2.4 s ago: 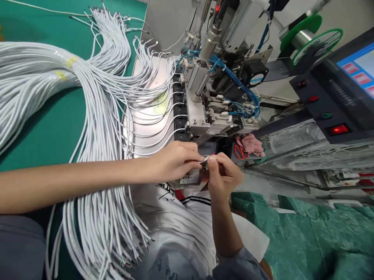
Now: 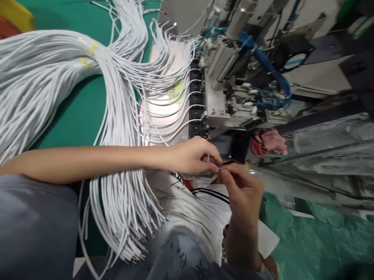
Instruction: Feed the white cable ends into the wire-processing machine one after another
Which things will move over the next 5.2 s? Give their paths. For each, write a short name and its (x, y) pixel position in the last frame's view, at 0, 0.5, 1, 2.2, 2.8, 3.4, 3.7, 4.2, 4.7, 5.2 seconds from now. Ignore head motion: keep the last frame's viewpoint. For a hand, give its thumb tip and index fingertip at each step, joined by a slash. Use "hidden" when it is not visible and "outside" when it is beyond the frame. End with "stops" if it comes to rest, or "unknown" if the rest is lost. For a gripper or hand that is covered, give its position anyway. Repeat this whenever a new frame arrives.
white cable: (208, 159) (227, 154) (222, 154) (216, 134) (215, 136) (215, 135) (215, 136) (213, 136) (199, 119) (196, 118)
left hand: (221, 171)/(221, 173) (220, 155)/(221, 160) (219, 156)/(217, 161) (204, 136)/(204, 140) (201, 140)/(207, 139) (202, 139)/(209, 138) (202, 139)/(209, 138) (198, 140)/(202, 140) (185, 121)/(189, 127) (198, 135)/(200, 140)
right hand: (222, 170)/(219, 174) (223, 155)/(223, 157) (223, 151)/(218, 160) (226, 134)/(217, 140) (216, 133)/(215, 143) (221, 134)/(216, 133) (221, 141)/(215, 136) (215, 131)/(214, 142) (168, 164)/(171, 167) (146, 177)/(142, 179)

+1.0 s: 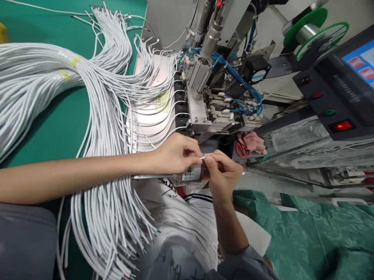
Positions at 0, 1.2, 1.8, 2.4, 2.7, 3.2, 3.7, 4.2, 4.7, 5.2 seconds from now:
white cable: (204, 157) (199, 139) (198, 141) (198, 140) (199, 141) (197, 141) (183, 126) (180, 125) (177, 125) (177, 125)
white cable: hidden hidden hidden hidden hidden hidden hidden (131, 182) (133, 150) (206, 171)
left hand: (202, 159)/(201, 164) (188, 141)/(189, 145) (186, 145)/(193, 144) (187, 144)/(194, 142) (187, 144)/(194, 143) (184, 145)/(188, 145) (170, 128)/(174, 134) (183, 141)/(186, 145) (204, 173)/(197, 177) (205, 169)/(206, 173)
right hand: (205, 154)/(202, 163) (208, 138)/(201, 144) (200, 137)/(200, 147) (205, 139)/(200, 138) (204, 145)/(199, 140) (199, 136)/(199, 146) (154, 171)/(158, 174) (133, 187)/(129, 189) (139, 182)/(134, 182) (211, 171)/(210, 170)

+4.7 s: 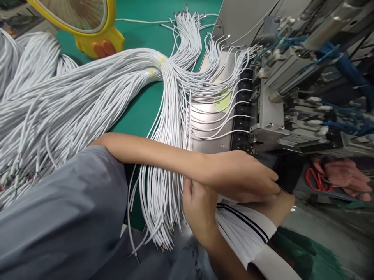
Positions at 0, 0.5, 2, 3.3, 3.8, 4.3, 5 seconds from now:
white cable: (188, 144) (267, 192) (283, 178) (254, 155) (254, 156) (246, 154) (238, 142)
left hand: (273, 194)/(257, 195) (273, 190)/(271, 195) (290, 192)/(277, 192) (242, 156)/(252, 155) (238, 155)/(250, 154) (230, 151)/(228, 154) (243, 145)/(241, 152)
right hand: (189, 175)/(183, 173) (279, 196)/(277, 194) (288, 179)/(287, 180) (264, 150)/(261, 161) (263, 150)/(260, 159) (262, 147)/(258, 159) (195, 183)/(191, 192)

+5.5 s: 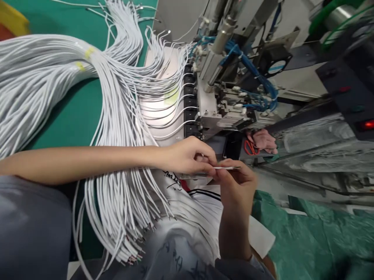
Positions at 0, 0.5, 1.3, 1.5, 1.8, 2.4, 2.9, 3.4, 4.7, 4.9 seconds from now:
white cable: (222, 168) (219, 163) (213, 158) (213, 157) (214, 154) (206, 136) (206, 138) (201, 138) (186, 124) (186, 124)
left hand: (219, 174)/(212, 173) (217, 165)/(215, 169) (208, 161)/(202, 162) (210, 158)/(202, 162) (204, 147)/(200, 155) (196, 137)/(196, 141) (196, 138)/(201, 138) (182, 139)/(181, 143) (218, 152)/(213, 158) (215, 153)/(210, 157)
right hand: (221, 168)/(222, 167) (235, 164)/(219, 160) (216, 156)/(212, 163) (218, 155)/(211, 160) (217, 155)/(212, 160) (213, 134)/(210, 142) (210, 133)/(210, 143) (210, 131)/(210, 141) (238, 145)/(221, 151) (226, 149)/(217, 152)

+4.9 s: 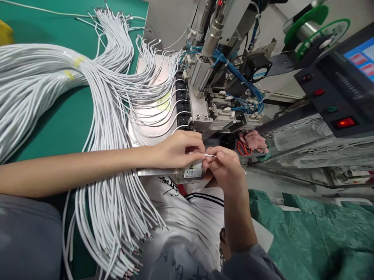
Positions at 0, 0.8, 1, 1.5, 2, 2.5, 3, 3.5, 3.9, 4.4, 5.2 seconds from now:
white cable: (209, 156) (206, 150) (205, 152) (206, 152) (206, 151) (209, 152) (205, 149) (196, 141) (198, 142) (197, 141) (188, 125)
left hand: (206, 155)/(201, 160) (202, 150)/(207, 157) (202, 152)/(206, 158) (204, 152)/(207, 159) (206, 153)/(205, 160) (211, 152)/(203, 165) (207, 153)/(203, 158) (188, 142)/(188, 145) (184, 143)/(193, 143) (184, 144)/(192, 142) (173, 126)/(176, 132)
right hand: (216, 151)/(208, 154) (208, 149)/(205, 149) (207, 150)/(204, 153) (209, 149)/(204, 149) (211, 147)/(204, 153) (211, 150)/(205, 152) (210, 144)/(205, 151) (203, 136)/(202, 145) (202, 136)/(201, 146) (202, 134)/(202, 146) (143, 185)/(137, 180)

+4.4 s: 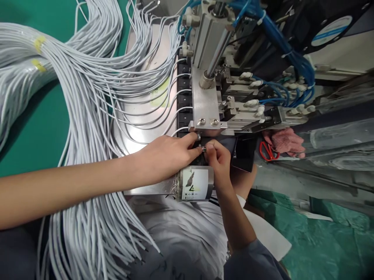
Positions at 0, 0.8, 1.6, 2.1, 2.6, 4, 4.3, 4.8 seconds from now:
white cable: (203, 149) (190, 127) (177, 130) stops
white cable: hidden (125, 203) (194, 193) (223, 227) (222, 214) (205, 151) stops
left hand: (183, 155)/(195, 150) (167, 131)/(173, 138) (212, 232)/(208, 219) (213, 222)/(211, 220) (209, 213)/(216, 217) (192, 155)/(188, 158) (187, 156)/(192, 156) (185, 156)/(196, 151)
right hand: (208, 142)/(209, 156) (128, 207)/(123, 199) (201, 220)/(205, 228) (262, 248)/(230, 237) (221, 221)/(219, 213) (219, 151)/(210, 155) (208, 144)/(209, 157) (206, 144)/(208, 155)

